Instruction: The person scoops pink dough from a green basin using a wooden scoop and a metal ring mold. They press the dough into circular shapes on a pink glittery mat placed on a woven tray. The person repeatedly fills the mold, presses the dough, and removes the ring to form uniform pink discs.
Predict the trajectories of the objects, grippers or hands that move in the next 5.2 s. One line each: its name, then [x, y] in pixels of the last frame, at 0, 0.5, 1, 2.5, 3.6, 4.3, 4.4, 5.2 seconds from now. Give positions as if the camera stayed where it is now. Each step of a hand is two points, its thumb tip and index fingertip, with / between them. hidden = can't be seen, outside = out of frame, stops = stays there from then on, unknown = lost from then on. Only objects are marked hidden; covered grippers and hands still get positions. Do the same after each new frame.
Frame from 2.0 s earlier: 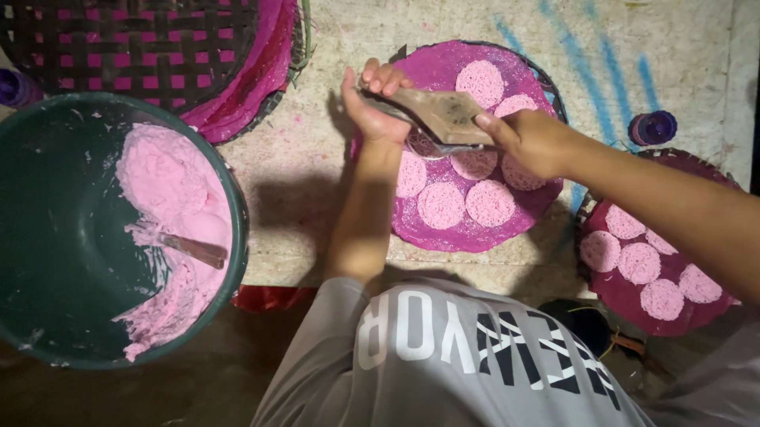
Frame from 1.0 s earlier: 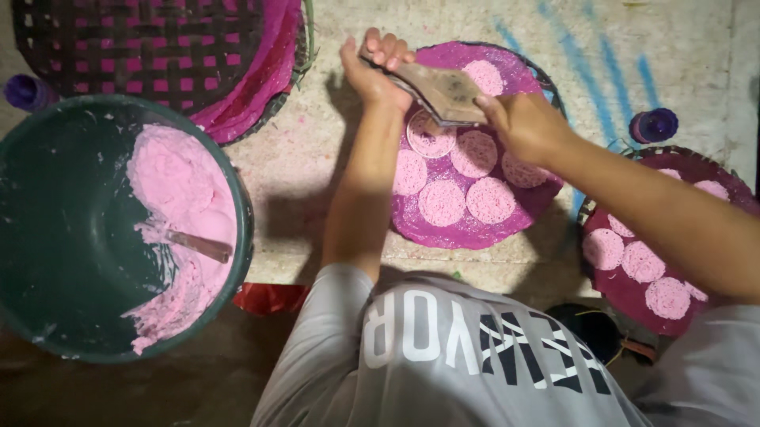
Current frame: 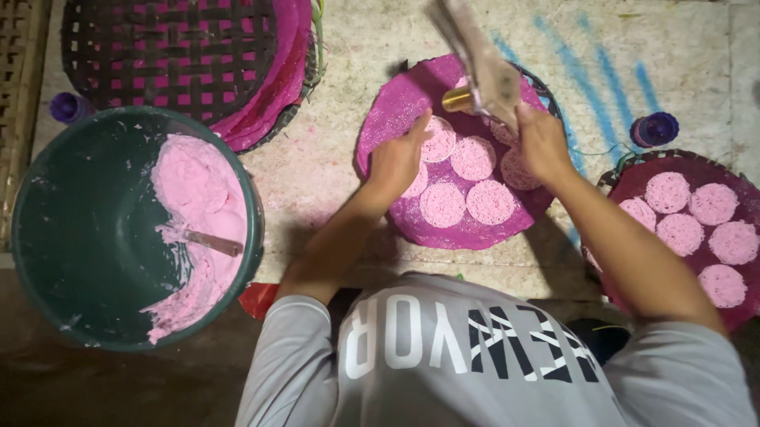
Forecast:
wooden dough press with brass cylinder: [489, 81] [559, 129] [570, 134] [478, 166] [189, 293] [334, 242] [336, 242] [243, 258]
white ring mold: [433, 139] [429, 140] [435, 141] [378, 124] stops
left hand: [420, 142]/[423, 110] [411, 168]/[424, 137] [441, 168]/[422, 109] [449, 237]/[442, 185] [228, 304]/[252, 275] [345, 281]/[355, 257] [347, 279]/[357, 257] [276, 280]/[278, 266]
right hand: [522, 106]/[515, 133] [579, 166]/[538, 169] [583, 177]/[539, 181] [514, 194]/[473, 238] [443, 248]/[451, 236] [425, 300]/[429, 272] [419, 300]/[423, 266] [370, 133]/[365, 127]

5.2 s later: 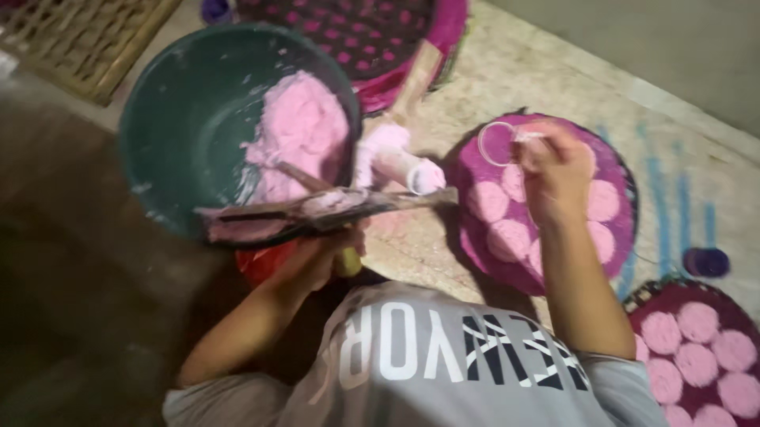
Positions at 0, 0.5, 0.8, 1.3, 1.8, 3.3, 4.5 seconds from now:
wooden dough press with brass cylinder: [338, 204] [185, 258] [178, 235] [218, 213] [235, 209] [202, 183] [230, 181]
wooden-handled dough scoop: [299, 176] [299, 176] [299, 176] [299, 176] [299, 176] [349, 170] [327, 176]
pink dough disc: [515, 181] [515, 181] [515, 181] [530, 192] [534, 192] hidden hidden
left hand: [358, 236]/[361, 226] [223, 268]/[208, 248] [221, 247]/[211, 228] [253, 234]/[249, 219] [270, 227]/[264, 207] [199, 171]/[163, 138] [260, 192]/[249, 161]
right hand: [519, 150]/[514, 144] [386, 165]/[369, 146] [395, 184]/[377, 147] [518, 183]/[547, 165] [533, 194]/[535, 170] [384, 173]/[368, 170] [359, 200]/[334, 178]

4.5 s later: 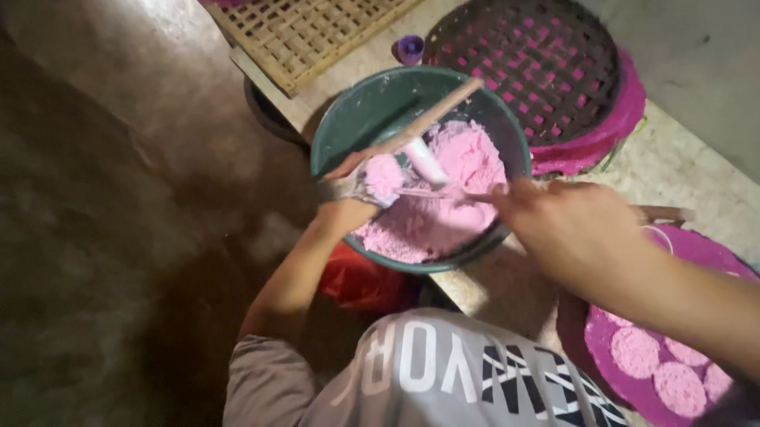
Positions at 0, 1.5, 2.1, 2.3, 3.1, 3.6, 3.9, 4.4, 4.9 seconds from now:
wooden dough press with brass cylinder: [378, 172] [362, 140] [362, 132] [366, 124] [616, 292] [737, 343] outside outside [743, 353]
white ring mold: [653, 243] [653, 243] [653, 243] [653, 243] [653, 243] [653, 243] [684, 266] [652, 282] [697, 298]
wooden-handled dough scoop: [463, 196] [422, 187] [421, 199] [435, 176] [386, 213] stops
left hand: [398, 190]/[401, 160] [380, 136]/[343, 105] [389, 138]/[373, 113] [381, 141]/[374, 123] [593, 316]/[615, 285] [719, 369]/[736, 353] [669, 280]/[677, 260] [626, 261]/[629, 254] [711, 264]/[717, 264]
right hand: [515, 223]/[495, 197] [450, 217]/[437, 182] [449, 217]/[441, 190] [454, 205]/[450, 179] outside outside outside/[728, 380] outside outside/[701, 399]

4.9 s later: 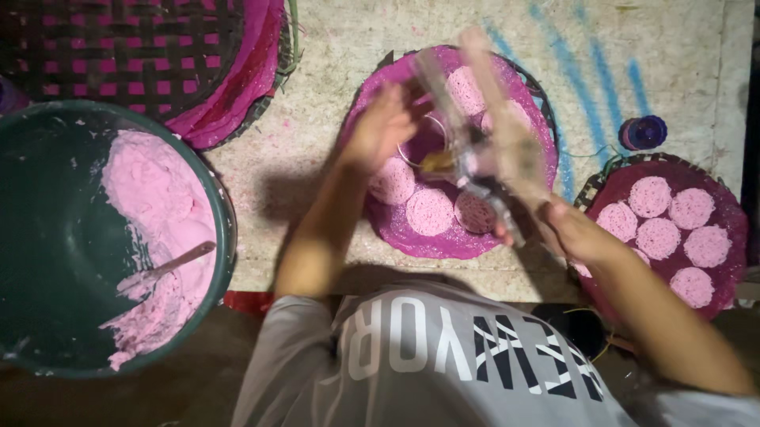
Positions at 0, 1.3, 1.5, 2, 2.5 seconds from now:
wooden dough press with brass cylinder: [493, 154] [425, 112] [427, 124] [434, 112] [454, 123]
left hand: [410, 100]/[428, 80] [327, 51]/[341, 55] [336, 68]/[350, 69] [346, 50]/[363, 53] [372, 72]/[382, 51]
right hand: [544, 207]/[493, 216] [461, 127]/[473, 152] [465, 135]/[485, 181] [474, 122]/[493, 158] [507, 161]/[479, 175]

